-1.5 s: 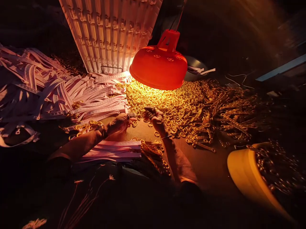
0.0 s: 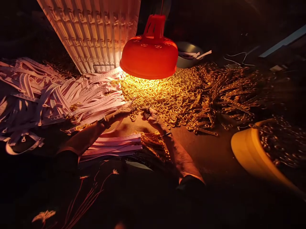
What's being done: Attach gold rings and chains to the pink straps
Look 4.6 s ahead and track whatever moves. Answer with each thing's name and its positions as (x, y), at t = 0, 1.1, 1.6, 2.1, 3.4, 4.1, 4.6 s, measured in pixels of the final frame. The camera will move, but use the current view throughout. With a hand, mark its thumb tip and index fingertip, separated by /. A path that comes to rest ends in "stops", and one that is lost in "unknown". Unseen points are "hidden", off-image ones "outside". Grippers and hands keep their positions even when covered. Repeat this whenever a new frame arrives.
small pliers: (145, 111) (143, 115) (140, 117) (158, 103) (142, 111) (141, 131) (140, 134)
pink zipper strap: (119, 121) (126, 125) (127, 125) (128, 125) (130, 127) (125, 139) (124, 149)
gold chain: hidden hidden hidden (154, 115) (152, 130) (153, 135) (150, 135)
left hand: (138, 111)/(133, 111) (137, 119)/(136, 119) unknown
right hand: (143, 113)/(140, 110) (138, 111)/(139, 117) (139, 116)/(140, 119) (160, 95)/(154, 99) (139, 107)/(143, 112) (131, 139)/(137, 135) (131, 140)/(136, 141)

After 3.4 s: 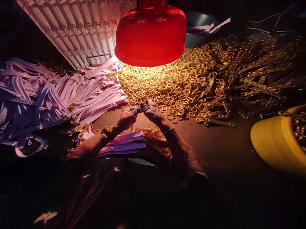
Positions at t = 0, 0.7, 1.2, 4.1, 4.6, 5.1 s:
small pliers: (143, 106) (143, 129) (141, 134) (132, 105) (138, 77) (144, 81)
pink zipper strap: (131, 125) (125, 140) (125, 151) hidden hidden hidden
gold chain: (156, 126) (157, 133) (153, 135) hidden hidden hidden
left hand: (144, 110)/(138, 112) (137, 130)/(134, 130) (139, 138)/(134, 142) (127, 115)/(126, 108) (122, 114)/(121, 113) unknown
right hand: (140, 101)/(144, 107) (132, 139)/(138, 134) (131, 141)/(138, 141) (129, 104)/(127, 101) (135, 79)/(134, 79) (140, 83)/(138, 83)

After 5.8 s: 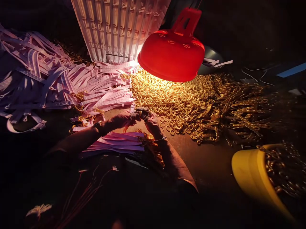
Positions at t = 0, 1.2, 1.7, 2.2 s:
small pliers: (142, 113) (150, 108) (148, 109) (145, 113)
left hand: (142, 116)/(140, 118) (139, 115)/(138, 116) (140, 106)/(138, 111) (143, 114)/(134, 116)
right hand: (140, 112)/(137, 112) (148, 105)/(147, 105) (146, 105)/(146, 111) (142, 107)/(143, 114)

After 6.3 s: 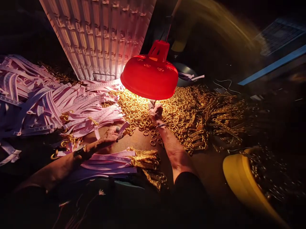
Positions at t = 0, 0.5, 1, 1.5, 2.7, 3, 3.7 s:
small pliers: (153, 104) (146, 114) (139, 124) (134, 131) (140, 125) (150, 118) (136, 128)
pink zipper strap: (121, 130) (122, 131) (122, 131) (124, 132) (122, 124) (122, 126) (124, 133)

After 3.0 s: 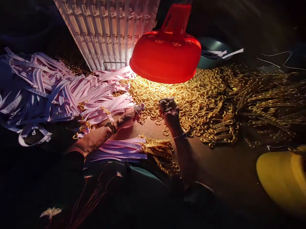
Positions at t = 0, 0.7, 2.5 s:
small pliers: (164, 105) (147, 117) (136, 160)
pink zipper strap: (133, 115) (135, 121) (117, 154)
right hand: (161, 100)/(162, 104) (146, 111)/(144, 118) (129, 163)/(136, 162)

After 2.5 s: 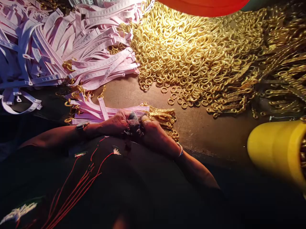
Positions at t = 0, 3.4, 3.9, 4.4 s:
small pliers: (140, 127) (170, 45) (174, 55) hidden
left hand: (146, 125)/(136, 128) (138, 93)/(139, 93) (139, 86)/(138, 86) (144, 90)/(146, 86)
right hand: (133, 129)/(140, 129) (168, 46)/(167, 45) (166, 49)/(167, 55) unknown

